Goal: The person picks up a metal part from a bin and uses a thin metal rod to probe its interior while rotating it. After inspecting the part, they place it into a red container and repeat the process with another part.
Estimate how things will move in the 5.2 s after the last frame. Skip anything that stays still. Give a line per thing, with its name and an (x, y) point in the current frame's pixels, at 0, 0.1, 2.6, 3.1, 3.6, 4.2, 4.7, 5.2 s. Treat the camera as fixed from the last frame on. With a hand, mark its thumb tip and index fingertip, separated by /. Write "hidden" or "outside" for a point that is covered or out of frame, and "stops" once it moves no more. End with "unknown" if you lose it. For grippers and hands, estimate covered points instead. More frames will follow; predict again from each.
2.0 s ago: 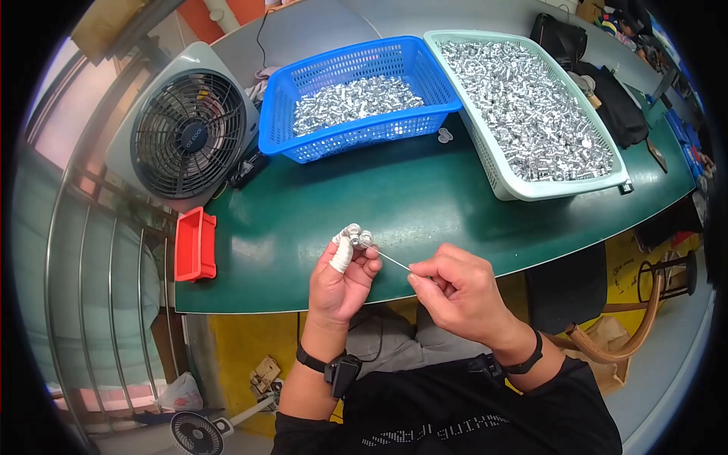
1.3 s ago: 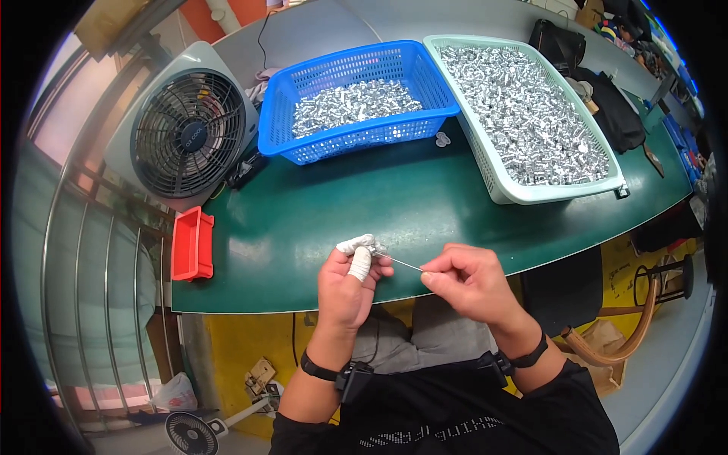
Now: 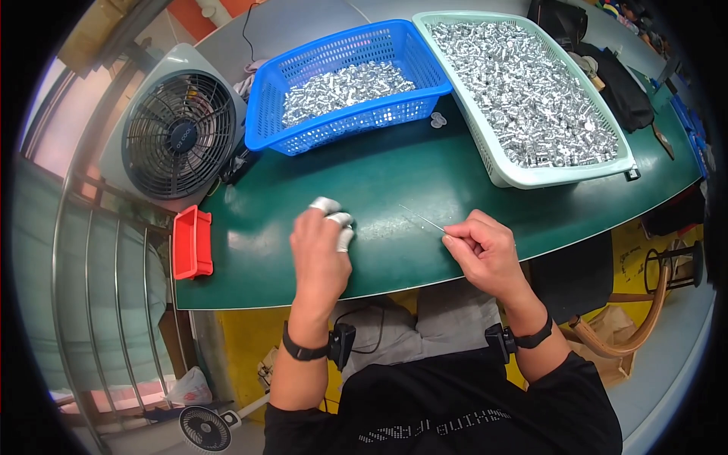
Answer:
thin metal rod: (429, 223) (426, 222) (431, 222) hidden hidden (430, 226) (427, 228) (422, 236)
small silver metal part: hidden hidden (328, 217) (321, 220) (342, 226) (333, 200) hidden hidden
left hand: (341, 228)/(338, 215) (350, 237)/(349, 223) (327, 227)/(329, 212) (321, 229)/(322, 212) (333, 231)/(335, 219) (324, 206)/(324, 190) (417, 79)/(405, 63) (477, 116)/(484, 111)

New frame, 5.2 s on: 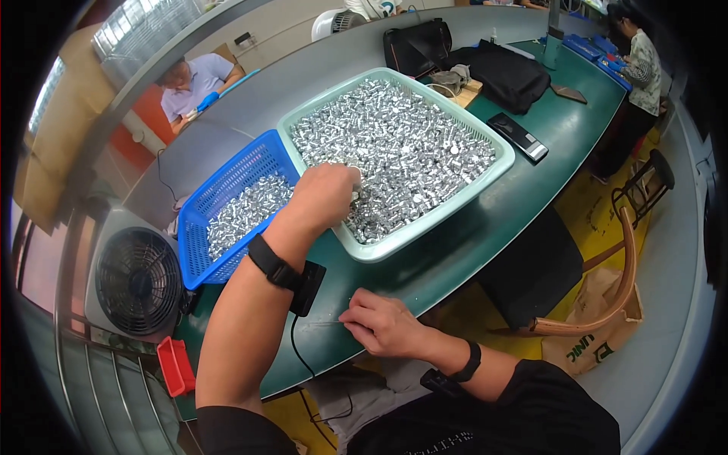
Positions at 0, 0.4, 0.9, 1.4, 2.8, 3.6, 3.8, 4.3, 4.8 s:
thin metal rod: (329, 323) (320, 325) (323, 299) (319, 298) (309, 335) (308, 345) (306, 342) (311, 337) (315, 336)
small silver metal part: hidden (318, 196) (241, 337) (244, 345) (273, 331) (294, 343) (293, 344) (299, 339) (299, 333)
left hand: (344, 200)/(349, 192) (313, 202)/(308, 194) (235, 346)/(236, 332) (246, 354)/(239, 341) (272, 342)/(271, 330) (291, 349)/(288, 335) (287, 347)/(288, 337) (295, 339)/(293, 339) (293, 336)/(292, 333)
right hand: (351, 326)/(349, 323) (344, 321)/(345, 318) (352, 309)/(351, 304) (350, 310)/(349, 306) (333, 345)/(330, 341) (331, 344)/(325, 340) (326, 342)/(320, 339) (329, 340)/(326, 338) (334, 345)/(327, 340)

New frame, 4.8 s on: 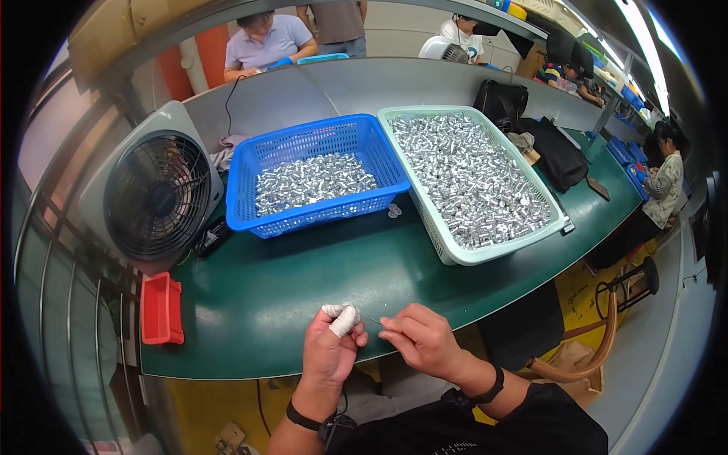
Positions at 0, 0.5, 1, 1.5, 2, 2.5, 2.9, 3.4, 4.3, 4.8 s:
thin metal rod: (372, 320) (378, 320) (376, 323) (375, 313) (377, 320) (376, 319) (373, 321) (365, 322) (370, 325) (368, 336)
small silver metal part: (355, 313) (360, 315) hidden hidden hidden (358, 308) (325, 302) (328, 304) hidden hidden
left hand: (348, 315)/(346, 312) (356, 321)/(350, 316) (358, 317)/(358, 320) (351, 302)/(352, 311) (358, 308)/(352, 312) (353, 317)/(355, 303) (316, 308)/(328, 299) (315, 305)/(336, 303) (341, 320)/(349, 315) (348, 322)/(348, 318)
right hand: (388, 334)/(386, 326) (396, 325)/(396, 323) (393, 330)/(393, 328) (399, 317)/(397, 319) (390, 330)/(394, 326) (400, 334)/(398, 336) (395, 337)/(393, 335) (387, 339)/(386, 337) (386, 339)/(386, 333) (381, 352)/(381, 347)

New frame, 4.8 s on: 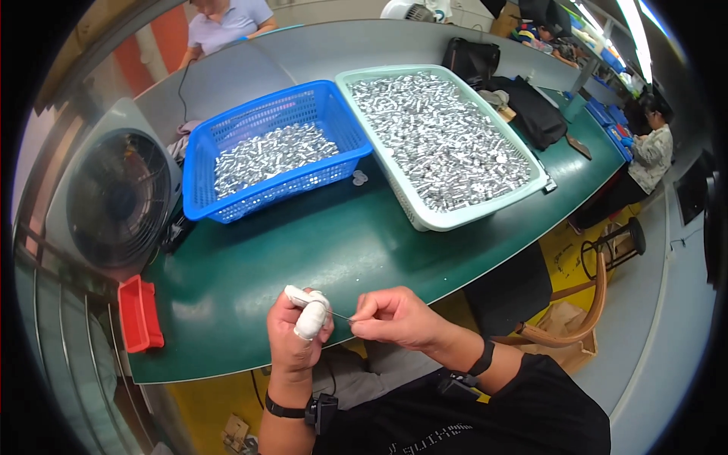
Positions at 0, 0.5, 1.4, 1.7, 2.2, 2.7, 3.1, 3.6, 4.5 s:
thin metal rod: (341, 316) (334, 334) (338, 309) (323, 314) (323, 315) (325, 319) (329, 313) (331, 310) (354, 271)
small silver metal part: hidden (322, 331) (287, 294) (279, 297) (289, 301) (290, 309) (294, 302) (299, 303) (246, 286)
left hand: (316, 304)/(317, 300) (321, 325)/(318, 324) (275, 300)/(284, 284) (268, 304)/(279, 290) (279, 307)/(285, 293) (286, 313)/(285, 298) (291, 307)/(292, 294) (296, 310)/(292, 293) (254, 293)/(247, 279)
right hand: (357, 332)/(357, 327) (362, 333)/(363, 333) (371, 326)/(370, 322) (352, 330)/(351, 327) (350, 328)/(349, 325) (355, 333)/(351, 333) (356, 328)/(351, 325) (360, 322)/(357, 320) (380, 289)/(379, 284)

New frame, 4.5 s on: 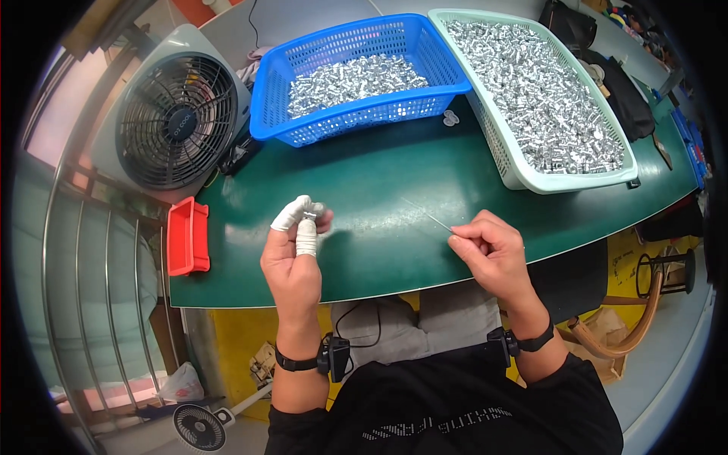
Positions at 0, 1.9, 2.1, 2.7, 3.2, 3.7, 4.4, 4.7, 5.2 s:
thin metal rod: (432, 217) (432, 210) (432, 210) (431, 215) (433, 223) (434, 219) (418, 239) (408, 238) (411, 238)
small silver metal part: (309, 215) (359, 221) (361, 219) (297, 81) hidden hidden hidden hidden hidden
small silver metal part: hidden hidden hidden hidden hidden (516, 116) (367, 216) stops
left hand: (318, 224)/(312, 207) (355, 232)/(355, 210) (356, 232)/(355, 210) (325, 88)/(317, 79) (524, 137)/(527, 123) (517, 134)/(522, 123) (361, 227)/(362, 207) (365, 231)/(361, 213) (371, 234)/(363, 215)
right hand: (456, 242)/(457, 236) (457, 235)/(457, 228) (457, 235)/(458, 226) (454, 237)/(456, 231) (445, 239)/(448, 233) (447, 238)/(449, 231) (443, 256)/(442, 250) stops

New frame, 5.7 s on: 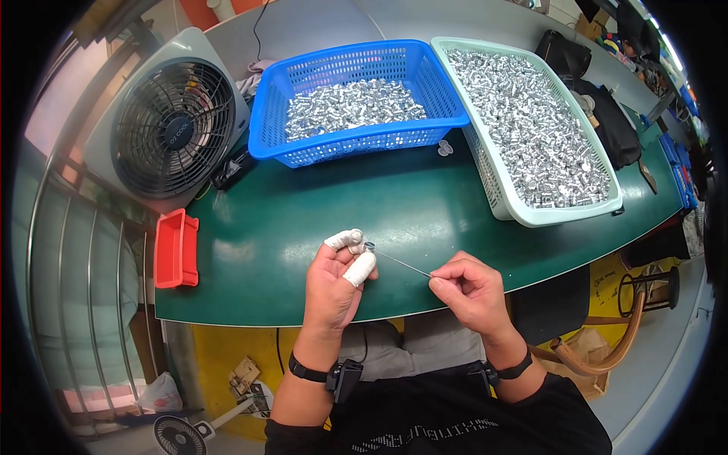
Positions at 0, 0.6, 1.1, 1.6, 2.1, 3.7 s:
thin metal rod: (406, 265) (393, 271) (400, 277) (403, 278) (399, 279) (398, 282)
small silver metal part: (369, 247) (357, 258) (367, 268) (375, 274) (373, 278) (361, 257)
left hand: (368, 261)/(359, 237) (359, 270)/(356, 243) (353, 268)/(361, 258) (367, 264)/(367, 264) (365, 263)/(366, 267) (341, 254)/(367, 258)
right hand: (436, 285)/(435, 281) (424, 289)/(425, 284) (420, 291)/(429, 290) (416, 289)/(423, 284) (410, 292)/(414, 291) (418, 305)/(417, 299)

